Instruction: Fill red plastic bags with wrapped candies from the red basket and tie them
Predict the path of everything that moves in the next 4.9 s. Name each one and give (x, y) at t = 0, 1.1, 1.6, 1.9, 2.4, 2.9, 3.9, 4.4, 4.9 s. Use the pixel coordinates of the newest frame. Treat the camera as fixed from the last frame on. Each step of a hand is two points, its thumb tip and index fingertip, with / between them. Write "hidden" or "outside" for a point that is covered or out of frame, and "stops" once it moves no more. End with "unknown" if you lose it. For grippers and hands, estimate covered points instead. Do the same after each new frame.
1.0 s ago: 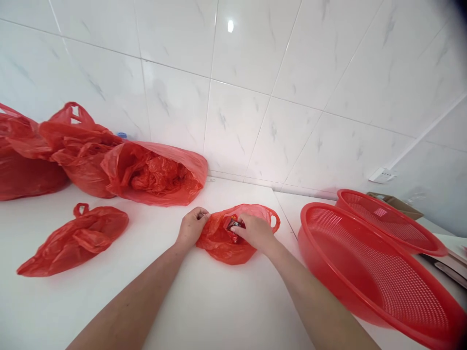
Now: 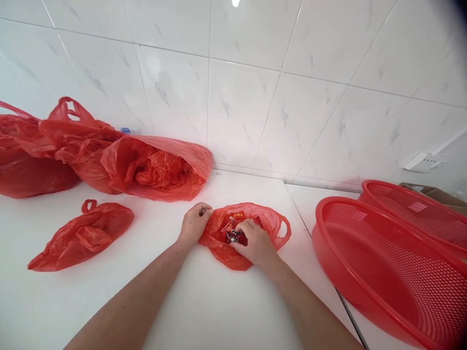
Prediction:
dark wrapped candy: (233, 236) (234, 236) (234, 236) (234, 236) (234, 236) (234, 236) (246, 233) (238, 237) (238, 237)
right hand: (235, 242)/(237, 235) (257, 227)/(255, 219) (253, 228)/(254, 225) (253, 228)/(252, 224) (255, 227)/(250, 221) (253, 225)/(249, 220) (243, 233)/(244, 227) (258, 222)/(255, 222) (252, 225)/(246, 222)

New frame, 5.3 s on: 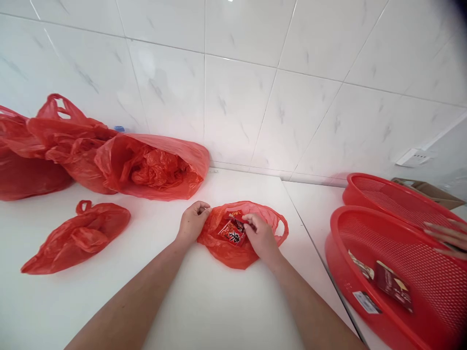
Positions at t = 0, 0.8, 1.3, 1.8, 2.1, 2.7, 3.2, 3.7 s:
small red plastic bag: (234, 238) (236, 236) (239, 231) (240, 231) (240, 231) (238, 230) stops
left hand: (211, 209)/(210, 210) (208, 207)/(207, 209) (204, 205)/(203, 207) (205, 205)/(204, 207) (204, 204)/(203, 206) (207, 215)/(207, 204) (203, 208)/(202, 203) (200, 204)/(193, 216)
right hand: (247, 224)/(242, 220) (265, 219)/(277, 212) (275, 216)/(274, 209) (281, 213)/(278, 212) (281, 213)/(278, 212) (282, 213)/(277, 210) (284, 214)/(284, 220) (286, 216)/(287, 225)

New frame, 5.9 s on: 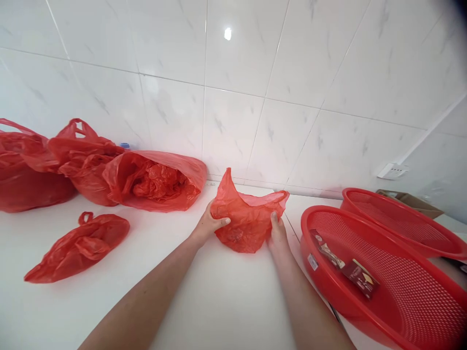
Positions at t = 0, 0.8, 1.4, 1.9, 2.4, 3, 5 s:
small red plastic bag: (247, 220) (232, 228) (231, 236) (226, 243) (229, 242) (226, 246) (219, 244)
right hand: (272, 212)/(269, 207) (263, 210)/(259, 219) (263, 212)/(253, 233) (236, 222)/(231, 220) (239, 218)/(232, 226) (229, 236)/(228, 219) (241, 228)/(241, 229)

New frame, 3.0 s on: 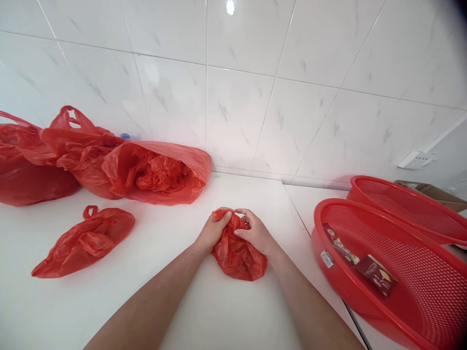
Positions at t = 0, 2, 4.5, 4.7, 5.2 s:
small red plastic bag: (238, 250) (241, 239) (69, 240) stops
large red bag stuffed with plastic bags: (158, 173) (158, 173) hidden (173, 193) (165, 195)
left hand: (231, 213)/(236, 213) (230, 248)/(239, 228) unknown
right hand: (237, 231)/(235, 213) (248, 222)/(248, 223) (216, 214)/(232, 190) (216, 208)/(218, 199) unknown

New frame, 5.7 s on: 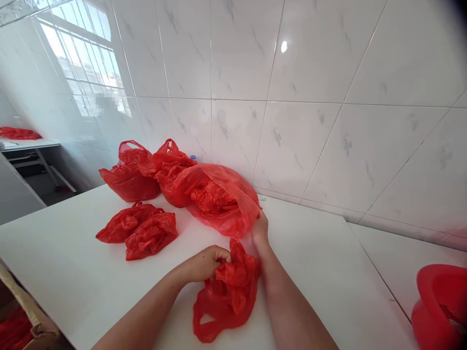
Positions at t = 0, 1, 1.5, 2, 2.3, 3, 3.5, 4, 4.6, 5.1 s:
small red plastic bag: (230, 290) (323, 245) (315, 247) (316, 248) (312, 249) (318, 256) (321, 265) (317, 256) (304, 262) (308, 261)
crumpled red plastic bag: hidden (266, 201) (271, 213) stops
left hand: (220, 271)/(224, 271) (265, 210)/(260, 206) (300, 257)/(307, 237) (285, 243)/(281, 248) (292, 248)/(280, 254) (275, 227)/(274, 219) (306, 275)/(307, 245) (283, 246)/(278, 228) (267, 230)/(266, 231) (273, 228)/(282, 233)
right hand: (249, 212)/(250, 205) (345, 264)/(347, 246) (332, 256)/(332, 240) (367, 253)/(353, 251) (344, 260)/(346, 248) (364, 281)/(363, 278) (354, 271)/(355, 273) (351, 270)/(354, 270) (351, 268)/(351, 274) (372, 266)/(373, 260)

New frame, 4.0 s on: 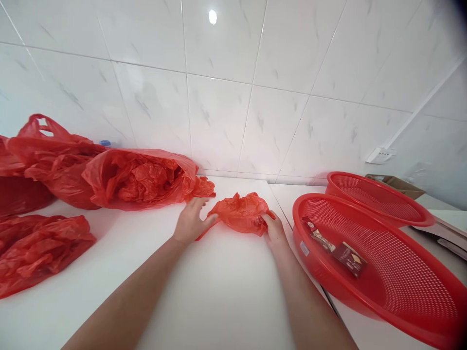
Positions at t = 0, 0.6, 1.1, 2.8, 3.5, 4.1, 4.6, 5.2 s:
small red plastic bag: (241, 214) (231, 221) (232, 219) (233, 246) (237, 248) (234, 241) (231, 238) (228, 234)
left hand: (214, 215)/(210, 201) (200, 206)/(201, 207) (203, 202)/(212, 204) (209, 250)/(231, 247) (223, 260)/(232, 231) (220, 265)/(214, 271) (219, 240)/(221, 238) (211, 243)/(214, 231)
right hand: (260, 215)/(263, 215) (259, 214)/(261, 218) (268, 208)/(271, 204) (244, 216)/(240, 216) (266, 210)/(258, 210) (236, 231)/(235, 221) (245, 218)/(241, 220) (243, 220)/(238, 214)

